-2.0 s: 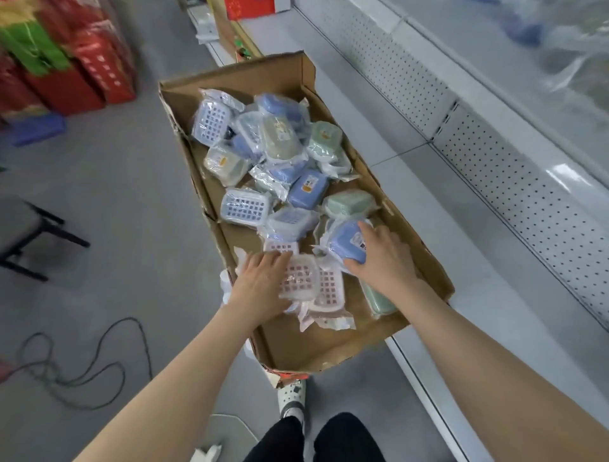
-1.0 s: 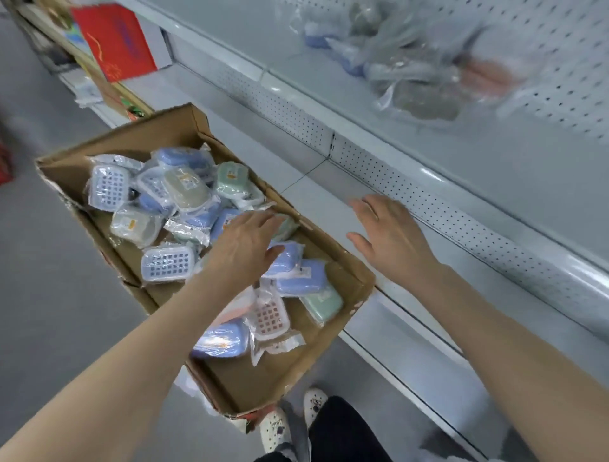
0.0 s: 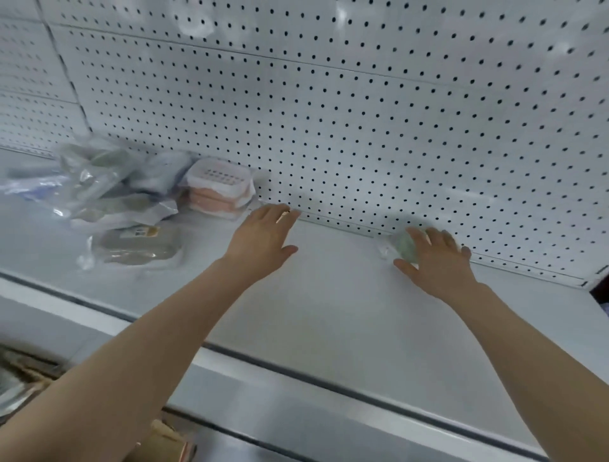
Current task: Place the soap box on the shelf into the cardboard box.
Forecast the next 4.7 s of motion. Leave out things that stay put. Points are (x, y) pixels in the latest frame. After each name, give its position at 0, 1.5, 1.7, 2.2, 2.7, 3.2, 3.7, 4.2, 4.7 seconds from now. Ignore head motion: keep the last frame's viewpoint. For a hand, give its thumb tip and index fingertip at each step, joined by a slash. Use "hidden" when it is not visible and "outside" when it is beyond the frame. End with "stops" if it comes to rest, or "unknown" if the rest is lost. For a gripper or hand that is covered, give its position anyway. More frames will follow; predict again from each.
pink soap box: (220, 181) (111, 225) outside outside outside outside hidden hidden hidden
green soap box: (409, 248) (218, 206) (129, 245) outside outside outside outside stops
gray-beige soap box: (124, 209) (124, 209) (124, 209) (124, 209) (124, 209) (124, 209) (124, 209) (124, 209) (144, 214)
pink soap box: (217, 202) (217, 202) (217, 202) (217, 202) (217, 202) (217, 202) (217, 202) (217, 202) (206, 195)
left hand: (290, 251)/(291, 213) (110, 232)/(102, 229) outside outside outside outside outside (85, 275)/(80, 230) (146, 232)/(134, 196)
right hand: (396, 262)/(412, 233) (202, 235)/(222, 192) (96, 296)/(117, 234) outside outside outside outside (195, 264)/(199, 228) (211, 208)/(219, 186)

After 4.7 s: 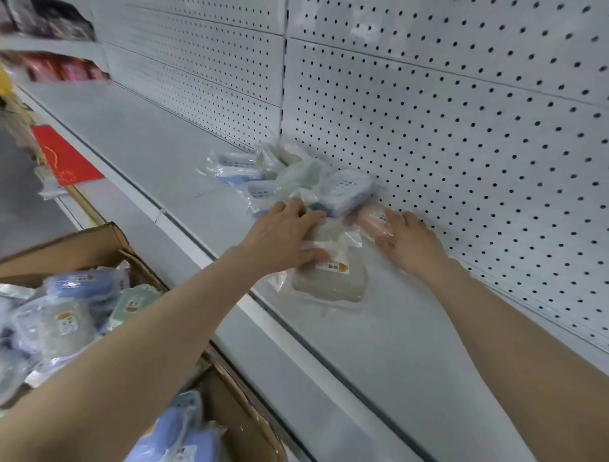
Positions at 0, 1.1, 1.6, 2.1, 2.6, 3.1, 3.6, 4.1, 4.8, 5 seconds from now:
gray-beige soap box: (319, 229) (217, 250) outside (37, 357) (69, 305) (81, 300) hidden hidden hidden hidden
pink soap box: (376, 222) (341, 188) (127, 377) (122, 373) (119, 362) (107, 362) (108, 368) stops
gray-beige soap box: (330, 276) (330, 276) (330, 276) (330, 276) (330, 276) (330, 276) (330, 276) (330, 276) (357, 287) (368, 285)
left hand: (329, 254)/(322, 212) (202, 320)/(192, 228) outside outside/(13, 335) (25, 319)/(59, 279) (55, 309)/(83, 279) (54, 315)/(81, 286) outside (368, 377)/(378, 328) (371, 325)/(371, 271)
right hand: (379, 238)/(390, 216) (321, 237)/(365, 187) (66, 449)/(113, 381) (80, 402)/(113, 355) (75, 370)/(108, 345) (74, 361)/(106, 333) (109, 401)/(140, 362) outside outside (463, 383)/(479, 342)

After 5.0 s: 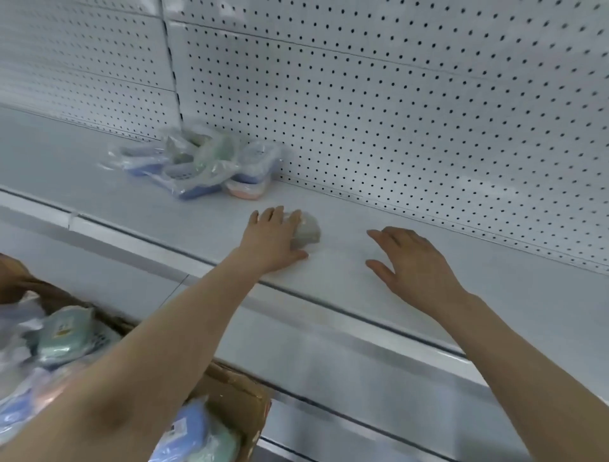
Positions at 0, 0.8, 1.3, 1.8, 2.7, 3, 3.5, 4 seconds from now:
gray-beige soap box: (298, 230) (238, 216) (245, 217) (62, 266) outside outside hidden hidden
blue soap box: (255, 163) (261, 164) (296, 201) (193, 156) (34, 366) (41, 362) hidden hidden
left hand: (307, 252)/(297, 213) (250, 228)/(231, 193) (256, 227)/(240, 199) (75, 287)/(25, 251) outside outside (43, 338)/(35, 300) (191, 206)/(184, 173)
right hand: (373, 261)/(376, 234) (272, 174)/(274, 164) (300, 215)/(297, 181) (184, 182)/(197, 147) (23, 384)/(16, 365) (50, 354)/(36, 338) (156, 283)/(149, 256) (271, 200)/(269, 172)

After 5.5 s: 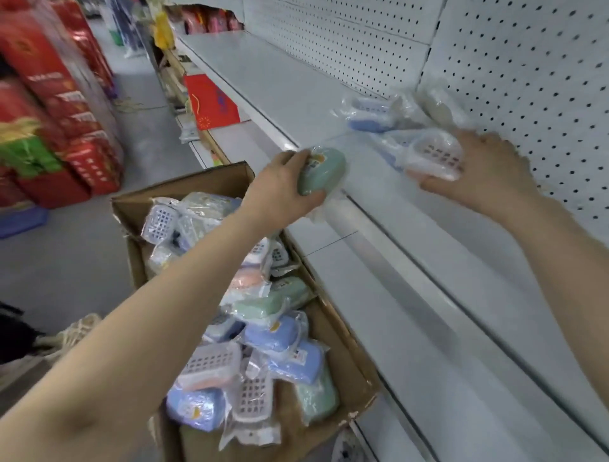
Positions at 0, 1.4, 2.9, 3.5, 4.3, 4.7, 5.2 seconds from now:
green soap box: (321, 171) (222, 459) stops
pink soap box: (434, 155) (297, 414) stops
blue soap box: (398, 149) (398, 149) (378, 155) (362, 160) (187, 293) (189, 344) (229, 342)
gray-beige soap box: (445, 109) (445, 109) (439, 124) (433, 163) (283, 298) (280, 353) (288, 351)
left hand: (323, 192)/(307, 151) (223, 423)/(232, 380) (370, 164)/(358, 131) (369, 171)/(350, 138) (178, 329)/(151, 293) (174, 376)/(154, 338) (213, 378)/(202, 339)
right hand: (418, 183)/(452, 133) (294, 364)/(294, 333) (441, 131)/(452, 122) (425, 173)/(446, 146) (267, 337)/(280, 285) (281, 388)/(265, 350) (284, 356)/(278, 325)

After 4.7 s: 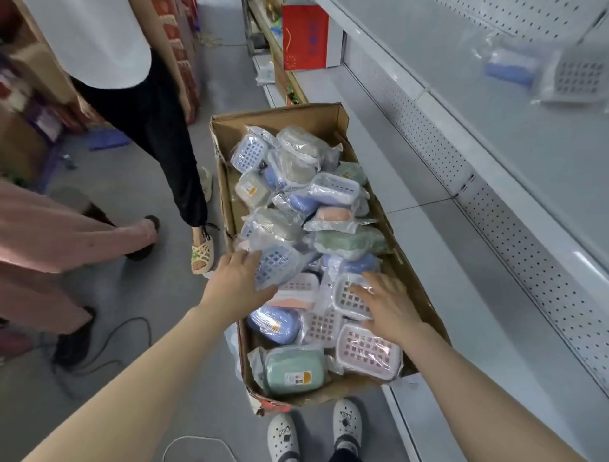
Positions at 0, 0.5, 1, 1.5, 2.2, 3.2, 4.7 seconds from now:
blue soap box: (276, 265) (306, 273) (288, 277) stops
blue soap box: (512, 65) (512, 65) (512, 65) (512, 65) (528, 58) (388, 75) (293, 240)
gray-beige soap box: (577, 75) (577, 75) (577, 75) (577, 75) (587, 99) (507, 80) (349, 330)
left hand: (276, 284)/(259, 248) (302, 297)/(294, 261) (358, 215)/(360, 182) (511, 89)/(523, 44) (536, 63)/(540, 35) (398, 97)/(383, 70) (278, 254)/(299, 233)
right hand: (361, 323)/(350, 286) (375, 294)/(371, 265) (445, 226)/(449, 190) outside (581, 108)/(608, 75) (493, 104)/(539, 63) (338, 211)/(345, 190)

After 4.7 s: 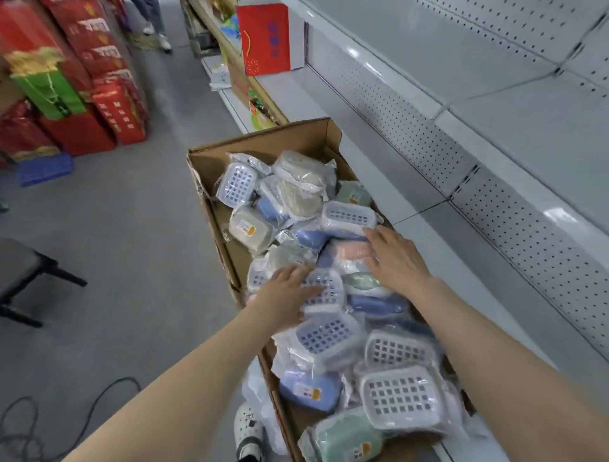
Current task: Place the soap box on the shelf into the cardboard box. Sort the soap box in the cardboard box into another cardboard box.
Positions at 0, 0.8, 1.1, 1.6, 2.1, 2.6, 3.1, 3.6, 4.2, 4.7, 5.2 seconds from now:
gray-beige soap box: (303, 171) (303, 171) (303, 164) (301, 160) (301, 176) (271, 164) (283, 170) (283, 170) (283, 170) hidden hidden
blue soap box: (348, 219) (346, 220) (342, 224) (348, 213) (338, 252) (352, 237) (366, 258) (368, 260) (417, 293) outside hidden
blue soap box: (319, 291) (319, 314) (319, 314) (319, 314) (319, 314) (319, 314) (319, 314) (319, 314) (319, 314) (319, 314) hidden
blue soap box: hidden (338, 269) (338, 269) (338, 269) (338, 269) (338, 269) (334, 273) (324, 271) (383, 242) (500, 347) outside
left hand: (307, 313)/(325, 282) (288, 179)/(297, 159) (300, 177)/(307, 158) (287, 170)/(300, 151) (290, 201)/(319, 180) (277, 199)/(309, 181) (314, 219)/(330, 223) (294, 226)/(326, 222) (324, 219)/(365, 183) (460, 412)/(544, 359) outside
right hand: (367, 253)/(368, 226) (344, 221)/(354, 200) (325, 216)/(343, 190) (331, 202)/(347, 196) (340, 232)/(350, 223) (322, 232)/(358, 209) (342, 244)/(376, 242) (346, 239)/(380, 239) (374, 267)/(440, 286) outside unknown

